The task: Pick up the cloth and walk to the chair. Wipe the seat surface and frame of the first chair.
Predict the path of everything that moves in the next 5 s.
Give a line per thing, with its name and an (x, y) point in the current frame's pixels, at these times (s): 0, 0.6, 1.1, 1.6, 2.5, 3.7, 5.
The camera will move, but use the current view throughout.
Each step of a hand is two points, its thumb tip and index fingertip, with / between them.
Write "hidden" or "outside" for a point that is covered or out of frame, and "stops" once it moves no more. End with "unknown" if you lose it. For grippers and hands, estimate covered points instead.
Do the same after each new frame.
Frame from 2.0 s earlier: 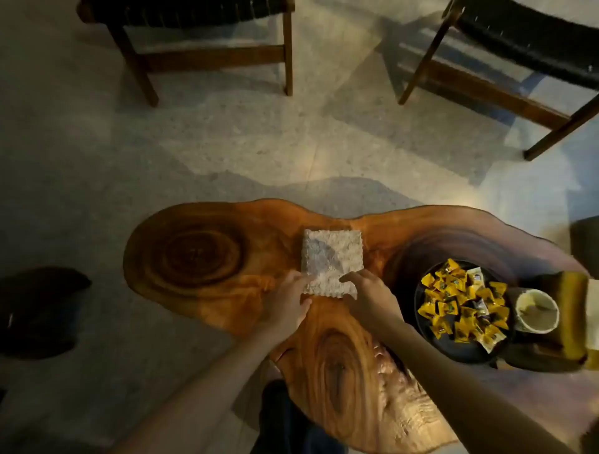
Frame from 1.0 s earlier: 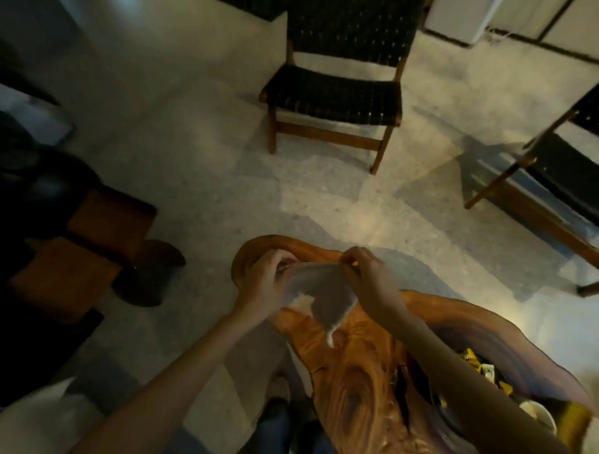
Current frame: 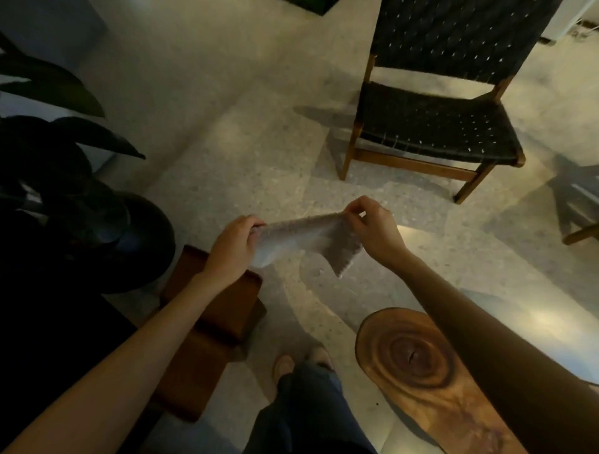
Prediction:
light gray textured cloth: (309, 238) (368, 132) (436, 48) (428, 81) (413, 129) (392, 120) (373, 88)
left hand: (256, 227)/(261, 221) (332, 111)/(333, 112) (403, 34)/(404, 35) (403, 80)/(405, 81) (396, 108)/(387, 102) (374, 114)/(372, 115) (363, 98)/(360, 94)
right hand: (351, 212)/(345, 209) (411, 112)/(408, 111) (478, 35)/(477, 34) (458, 89)/(458, 88) (435, 124)/(449, 121) (395, 104)/(393, 101) (367, 85)/(370, 80)

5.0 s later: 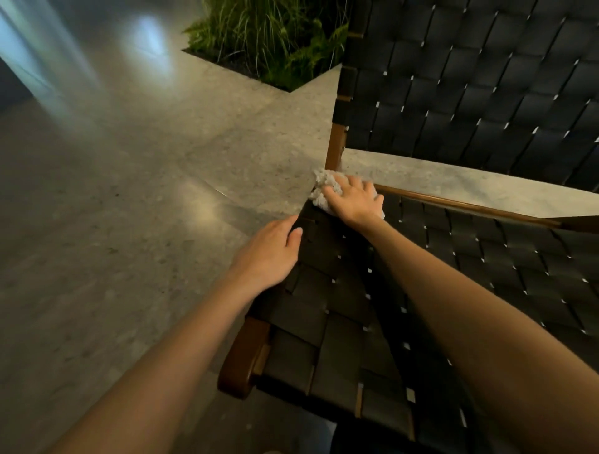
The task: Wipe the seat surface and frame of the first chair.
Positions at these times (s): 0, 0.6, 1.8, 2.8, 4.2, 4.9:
light gray textured cloth: (342, 192) (327, 363) (376, 193) (428, 363) (429, 257) (524, 375)
left hand: (301, 223)/(299, 207) (290, 240)/(293, 218) (343, 237)/(345, 214) (361, 251)/(359, 228) (385, 247)/(386, 227) (445, 278)/(442, 257)
right hand: (325, 185)/(336, 173) (314, 370)/(289, 322) (364, 185)/(377, 181) (423, 366)/(409, 317) (422, 256)/(428, 236) (511, 372)/(510, 324)

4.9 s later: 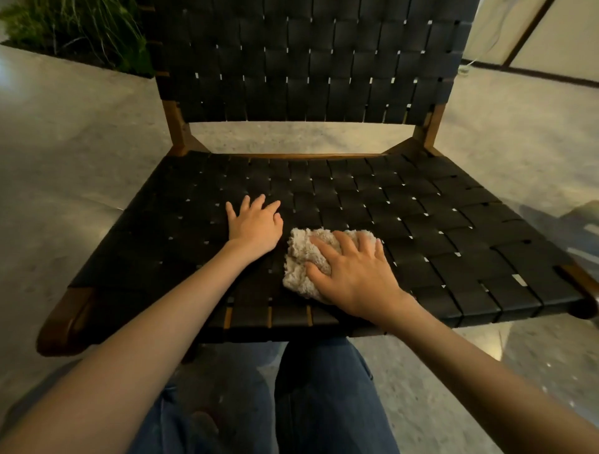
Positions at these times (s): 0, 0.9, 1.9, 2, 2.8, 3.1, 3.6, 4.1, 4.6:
light gray textured cloth: (323, 262) (314, 164) (379, 275) (397, 276) (356, 175) (376, 161) (380, 204) (460, 263) (473, 232)
left hand: (278, 213)/(278, 198) (285, 200)/(285, 182) (321, 228)/(314, 211) (328, 228)/(319, 212) (335, 203)/(330, 184) (338, 201)/(330, 182) (334, 200)/(329, 183) (392, 222)/(375, 203) (407, 221)/(391, 202)
right hand: (309, 261)/(315, 231) (306, 159)/(319, 153) (370, 271)/(370, 248) (387, 270)/(386, 248) (347, 172)/(352, 158) (369, 157)/(381, 153) (373, 204)/(375, 185) (454, 258)/(457, 232) (448, 223)/(462, 196)

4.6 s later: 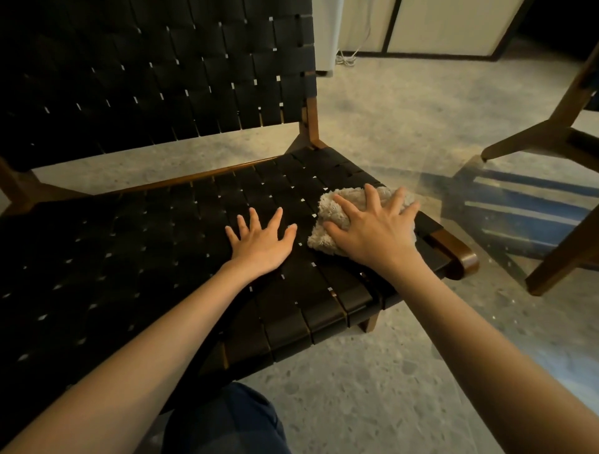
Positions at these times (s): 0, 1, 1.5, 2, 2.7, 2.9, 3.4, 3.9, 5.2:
light gray textured cloth: (354, 220) (296, 162) (354, 193) (342, 194) (242, 182) (260, 178) (230, 200) (307, 184) (354, 216)
left hand: (294, 224)/(279, 207) (282, 210)/(272, 190) (278, 214)/(270, 196) (232, 232)/(230, 217) (208, 232)/(202, 210) (208, 232)/(202, 209) (205, 231)/(192, 209) (202, 233)/(191, 214) (193, 262)/(191, 249)
right hand: (326, 218)/(337, 187) (284, 161)/(294, 150) (344, 190)/(352, 166) (321, 192)/(324, 170) (225, 181)/(228, 164) (246, 181)/(252, 163) (215, 201)/(221, 182) (294, 187)/(301, 169) (329, 224)/(341, 199)

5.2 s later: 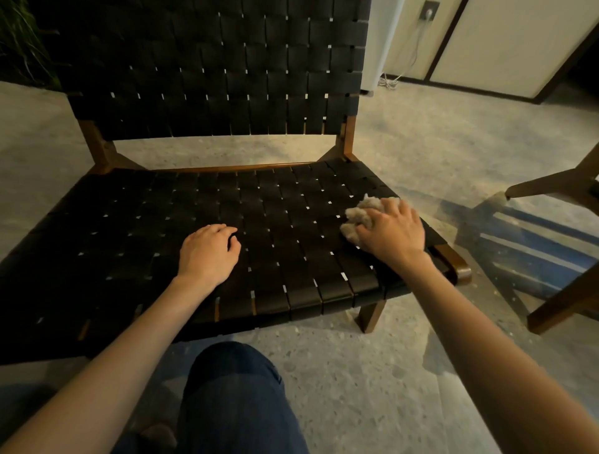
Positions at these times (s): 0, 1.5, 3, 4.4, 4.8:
light gray textured cloth: (373, 221) (370, 254) (175, 245) (207, 205) (261, 193)
left hand: (235, 235)/(233, 225) (257, 251)/(254, 239) (120, 229)/(128, 213) (149, 196)/(152, 181) (150, 196)/(152, 179)
right hand: (351, 223)/(364, 205) (348, 244)/(355, 231) (148, 243)/(163, 221) (190, 204)/(196, 185) (247, 197)/(250, 177)

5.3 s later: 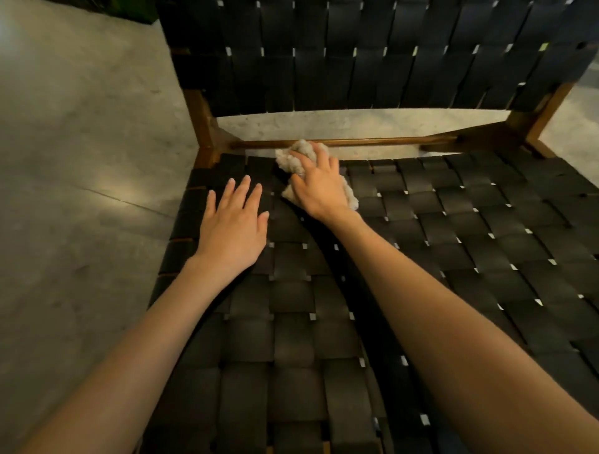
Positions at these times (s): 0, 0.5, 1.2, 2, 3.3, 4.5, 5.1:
light gray textured cloth: (309, 176) (228, 184) (175, 410) (258, 371) (319, 280) outside outside
left hand: (264, 207)/(255, 176) (188, 227)/(180, 197) (125, 332)/(142, 295) (184, 309)/(191, 269) (257, 259)/(253, 225) (452, 369)/(433, 321) (531, 395)/(512, 340)
right hand: (294, 173)/(295, 147) (217, 184)/(207, 162) (169, 443)/(132, 405) (238, 383)/(210, 345) (300, 281)/(298, 245) outside outside

